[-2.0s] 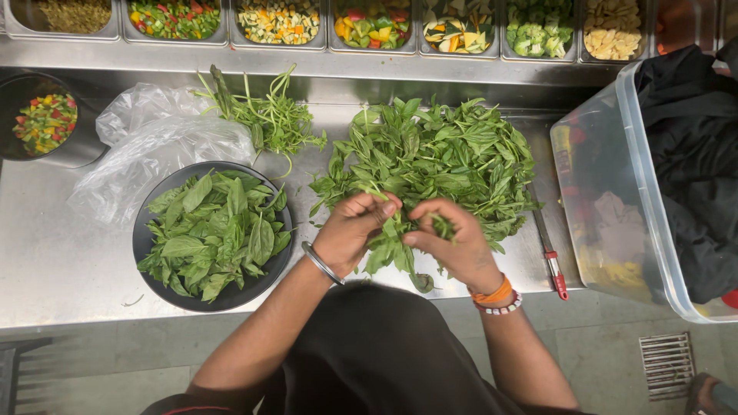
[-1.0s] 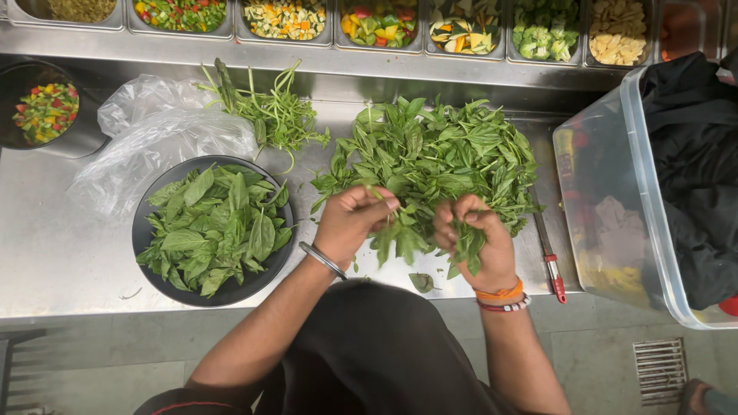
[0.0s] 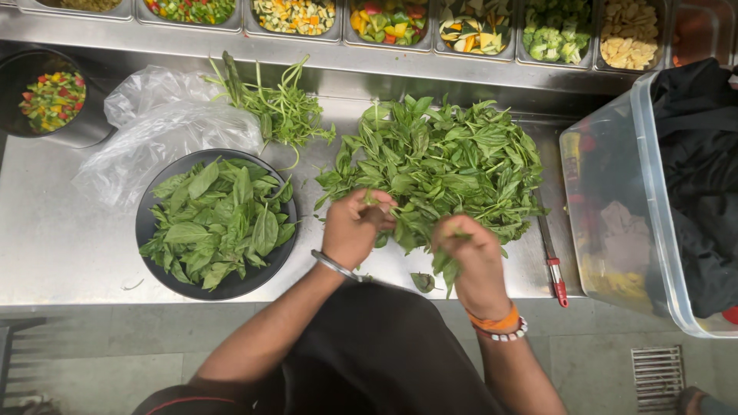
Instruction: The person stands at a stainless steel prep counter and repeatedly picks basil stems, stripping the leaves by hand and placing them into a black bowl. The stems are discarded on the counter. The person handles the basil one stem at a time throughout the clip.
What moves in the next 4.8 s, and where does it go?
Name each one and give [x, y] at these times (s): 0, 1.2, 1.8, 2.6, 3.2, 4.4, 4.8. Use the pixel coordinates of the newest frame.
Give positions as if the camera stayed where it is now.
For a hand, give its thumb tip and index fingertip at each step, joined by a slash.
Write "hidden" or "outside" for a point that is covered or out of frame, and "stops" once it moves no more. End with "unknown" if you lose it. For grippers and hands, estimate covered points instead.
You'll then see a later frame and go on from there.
basil sprig: [389, 219] [402, 246] [400, 247] [323, 278] [152, 348] [155, 321] [220, 283]
handful of basil leaves: [446, 264] [451, 249] [438, 248] [381, 230] [196, 230] hidden hidden
left hand: [385, 205]/[393, 201] [405, 226]/[409, 216] [408, 234]/[405, 212] [318, 260]/[307, 247] [130, 334]/[113, 330] [139, 306]/[126, 299] [209, 267]/[197, 260]
right hand: [449, 240]/[443, 238] [446, 218]/[439, 224] [420, 233]/[414, 229] [367, 199]/[363, 199] [192, 267]/[184, 246] [186, 267]/[200, 207] [269, 257]/[265, 239]

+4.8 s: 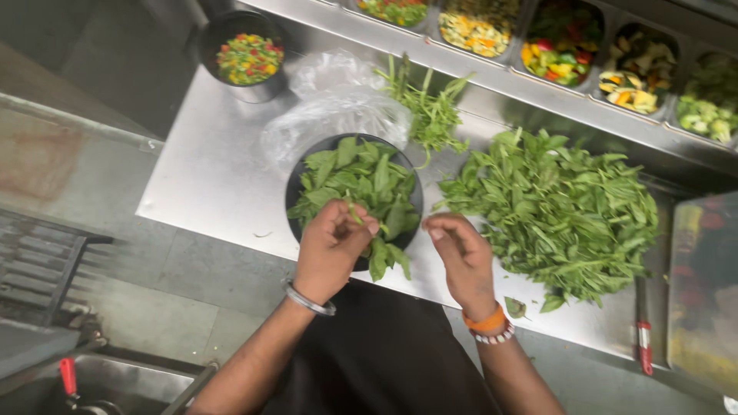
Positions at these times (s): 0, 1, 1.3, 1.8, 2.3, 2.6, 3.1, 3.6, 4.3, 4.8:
basil sprig: [377, 243] [543, 246] [535, 252] [537, 256] [538, 249] [537, 263] [530, 246] [530, 257] [525, 244] [521, 235]
handful of basil leaves: hidden [573, 260] [573, 265] [574, 264] [575, 270] [575, 273] [576, 279] [586, 283] [600, 288] [546, 261]
left hand: [373, 226]/[364, 217] [545, 254]/[541, 245] [543, 254]/[537, 246] [541, 251]/[536, 245] [546, 248]/[536, 240] [544, 252]/[539, 246] [535, 234]/[523, 230] [540, 253]/[536, 246] [526, 234]/[517, 230] [532, 236]/[521, 233]
right hand: [425, 234]/[424, 218] [550, 266]/[553, 251] [550, 265]/[549, 261] [572, 259]/[571, 255] [542, 260]/[541, 257] [552, 261]/[546, 260] [563, 255]/[555, 256] [540, 266]/[535, 264] [589, 252]/[581, 247] [531, 256]/[534, 255]

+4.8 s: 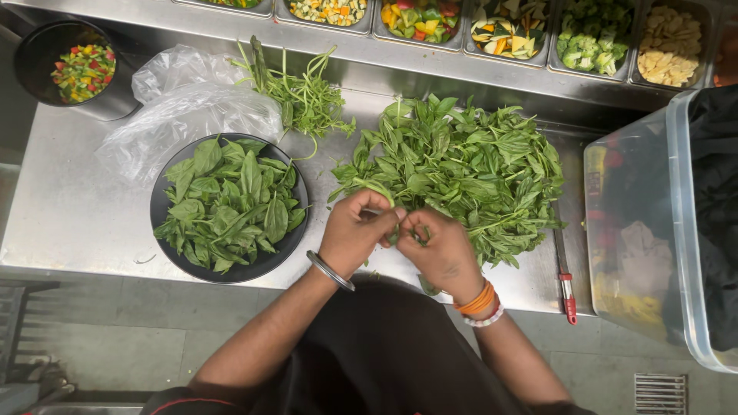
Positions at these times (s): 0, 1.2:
basil sprig: [391, 214] [403, 227]
handful of basil leaves: [420, 236] [438, 230]

